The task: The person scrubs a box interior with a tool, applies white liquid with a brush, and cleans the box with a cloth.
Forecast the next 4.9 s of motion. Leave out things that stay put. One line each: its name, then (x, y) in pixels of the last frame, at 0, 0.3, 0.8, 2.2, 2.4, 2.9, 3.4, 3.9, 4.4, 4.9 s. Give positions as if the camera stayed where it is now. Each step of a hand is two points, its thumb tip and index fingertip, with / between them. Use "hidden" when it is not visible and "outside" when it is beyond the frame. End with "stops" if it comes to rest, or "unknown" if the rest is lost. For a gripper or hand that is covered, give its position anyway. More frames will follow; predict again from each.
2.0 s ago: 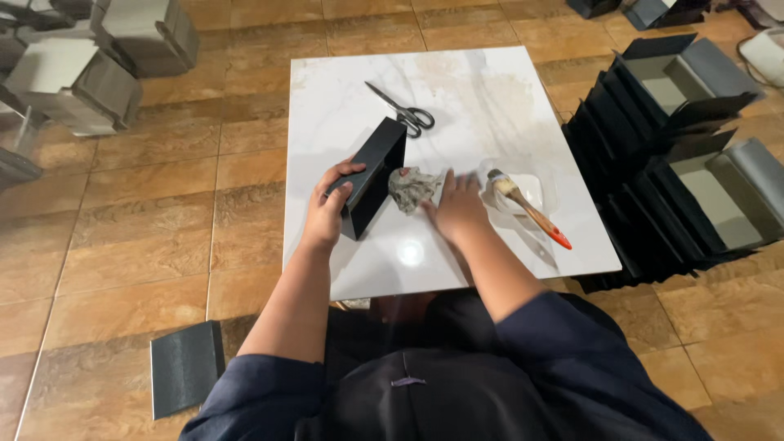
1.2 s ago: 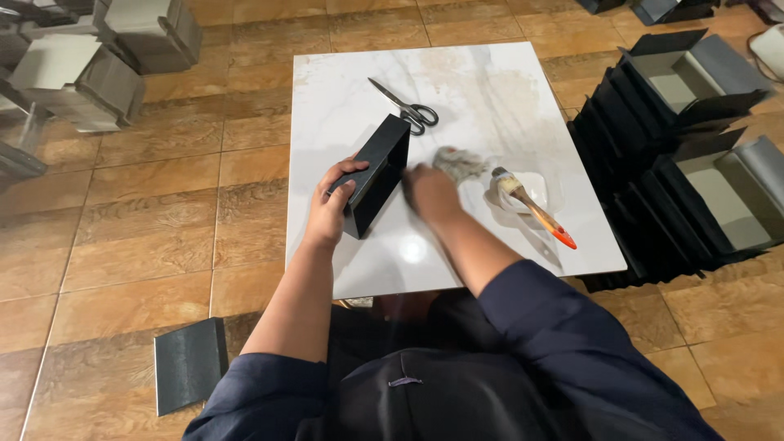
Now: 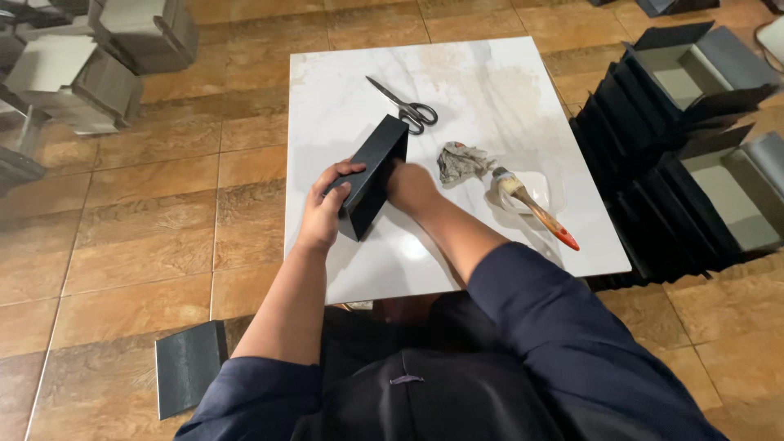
black box with folded-in edges: (372, 175) (372, 174) (371, 173) (372, 174) (372, 173) (371, 174) (372, 175) (358, 183) (351, 197) (351, 200)
left hand: (347, 186)/(360, 170) (348, 186)/(359, 171) (347, 185)/(356, 171) (348, 186)/(358, 171) (348, 184)/(359, 167) (345, 185)/(358, 167) (349, 188)/(361, 170) (324, 226)/(337, 201) (320, 245)/(330, 218) (320, 252)/(328, 226)
right hand: (387, 172)/(392, 173) (393, 174)/(397, 171) (390, 174)/(393, 174) (390, 208)/(392, 207) (379, 231)/(375, 225) (369, 210)/(371, 212) (384, 184)/(388, 181) (359, 228)/(365, 224) (359, 237)/(366, 237) (371, 240)/(373, 250)

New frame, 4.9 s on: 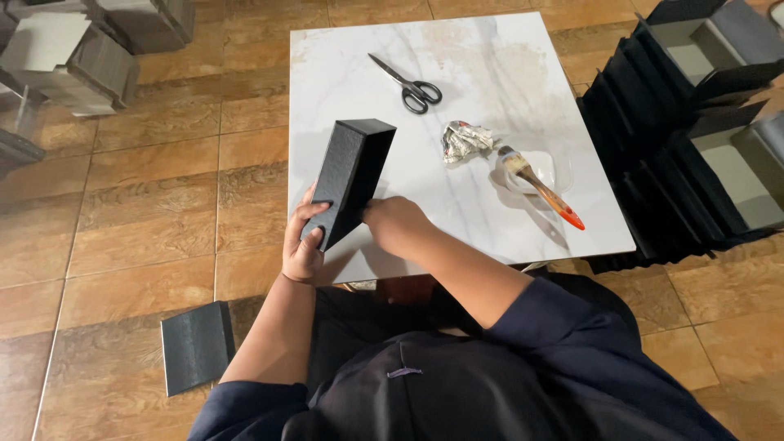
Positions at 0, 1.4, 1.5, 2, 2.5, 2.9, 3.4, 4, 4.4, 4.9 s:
black box with folded-in edges: (352, 179) (373, 149) stops
left hand: (321, 230)/(328, 205) (345, 168)/(355, 148) stops
right hand: (372, 220)/(374, 231) (359, 214)/(359, 205) (383, 173)/(382, 168) (362, 209)/(360, 210) (380, 169)/(389, 167) (368, 194)/(372, 202) (389, 151)/(392, 150) (403, 160)/(404, 154) (412, 161)/(416, 161) (372, 188)/(376, 191)

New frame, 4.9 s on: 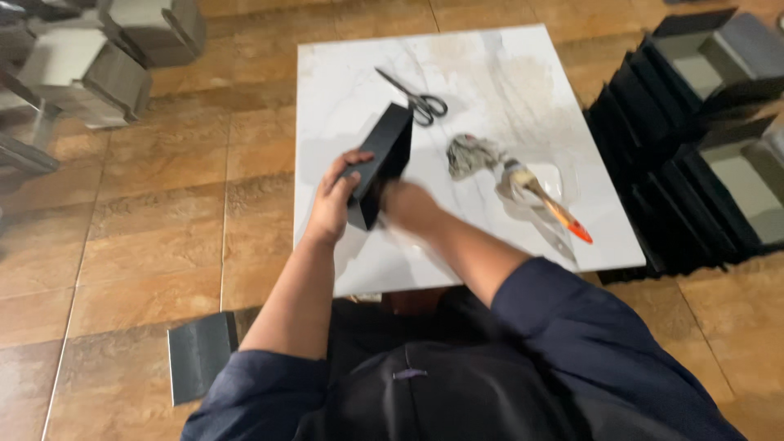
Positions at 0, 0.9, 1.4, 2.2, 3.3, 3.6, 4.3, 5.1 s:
black box with folded-in edges: (381, 163) (381, 162) (380, 164) (371, 166) (180, 334) (197, 340) (189, 371) (187, 364)
small dark gray scraper: hidden hidden hidden (404, 203) (411, 230) (394, 230) (382, 231) (373, 233)
left hand: (354, 177)/(367, 158) (356, 175)/(367, 155) (355, 177)/(366, 157) (356, 175)/(361, 153) (137, 323)/(144, 325) (161, 318)/(165, 323) (161, 371)/(155, 369) (157, 397)/(156, 391)
right hand: (380, 200)/(384, 203) (376, 213)/(375, 214) (376, 221)/(381, 219) (411, 197)/(401, 190) (462, 222)/(451, 207) (451, 222)/(441, 208) (444, 221)/(432, 209) (439, 223)/(424, 209)

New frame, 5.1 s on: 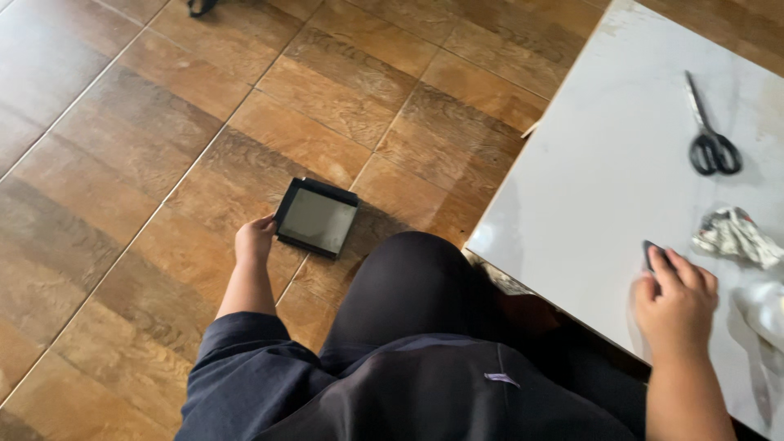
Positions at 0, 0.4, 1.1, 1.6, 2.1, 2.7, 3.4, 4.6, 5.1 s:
black box with folded-in edges: (317, 218) (371, 232) stops
small dark gray scraper: (650, 254) (767, 293) stops
left hand: (274, 224)/(273, 218) (295, 235)/(288, 221) (373, 256)/(378, 241) (414, 241)/(419, 225) (668, 264)/(685, 170) (686, 193)/(700, 186) (693, 197)/(708, 190) (702, 204)/(754, 192) (686, 181)/(736, 163)
right hand: (656, 275)/(653, 251) (605, 311)/(597, 308) outside outside (611, 273)/(618, 264) (592, 302)/(600, 282) outside outside outside

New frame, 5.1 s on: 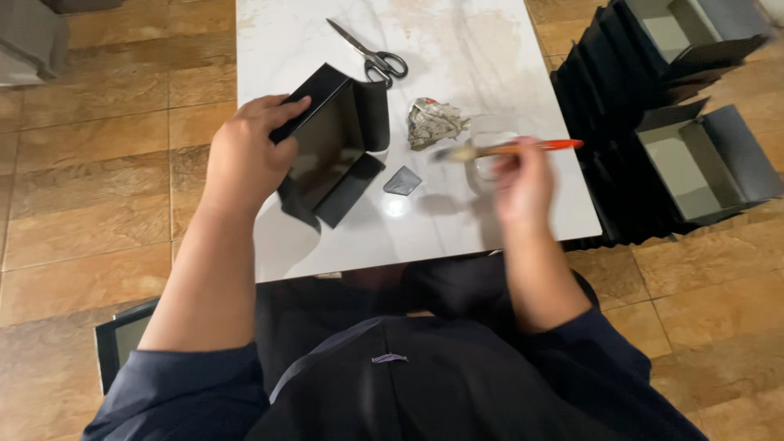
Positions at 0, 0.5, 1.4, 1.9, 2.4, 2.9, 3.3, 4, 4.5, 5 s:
brush with orange-tipped handle: (505, 149) (348, 175) (351, 173) (350, 166) (363, 159) (314, 213) (337, 167) (358, 166) (338, 177) (333, 178)
left hand: (286, 143)/(304, 108) (291, 159)/(320, 115) (294, 150)/(317, 108) (295, 150)/(315, 106) (295, 149)/(316, 108) (292, 149)/(318, 109) (289, 149)/(317, 109) (288, 151)/(315, 109) (294, 149)/(320, 105) (294, 149)/(319, 106)
right hand: (521, 140)/(522, 145) (333, 176)/(343, 176) (333, 177)/(341, 175) (349, 162)/(359, 161) (365, 151)/(372, 150) (312, 214)/(311, 208) (343, 172)/(349, 160) (360, 172)/(359, 163) (339, 175)/(338, 175) (331, 181)/(331, 182)

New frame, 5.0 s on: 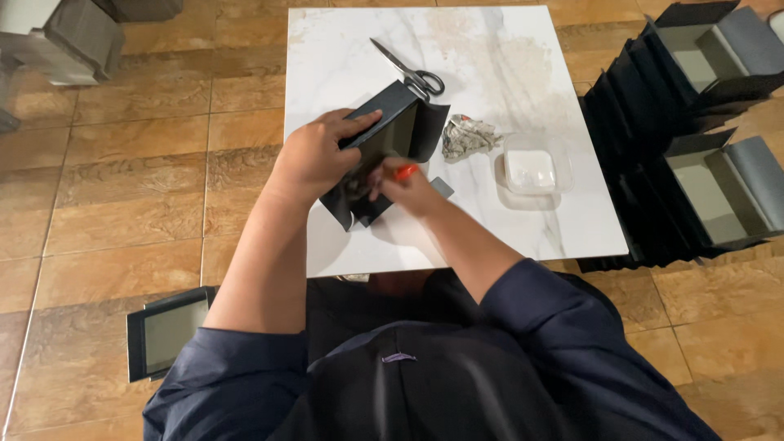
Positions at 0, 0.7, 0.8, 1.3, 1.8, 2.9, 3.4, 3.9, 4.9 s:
black box with loose flaps: (380, 153) (380, 155) (378, 156) (345, 132) (353, 163) (333, 169) stops
crumpled gray cloth: (469, 137) (469, 137) (469, 137) (469, 137) (469, 137) (444, 151) (421, 214) (407, 208) (377, 195)
brush with orange-tipped handle: (382, 180) (416, 169) (403, 204) (526, 150) (540, 185) (544, 175) stops
left hand: (350, 151)/(375, 114) (348, 153)/(375, 115) (348, 152)/(375, 114) (304, 137)/(313, 95) (312, 194)/(296, 171) (368, 184)/(349, 192) (374, 191)/(359, 195) stops
right hand: (376, 185)/(376, 185) (410, 167)/(416, 164) (390, 194)/(394, 189) (557, 144)/(533, 144) (563, 190)/(550, 197) (445, 148)/(441, 146) (420, 223)/(419, 217) (385, 153)/(382, 157) (386, 201)/(391, 202)

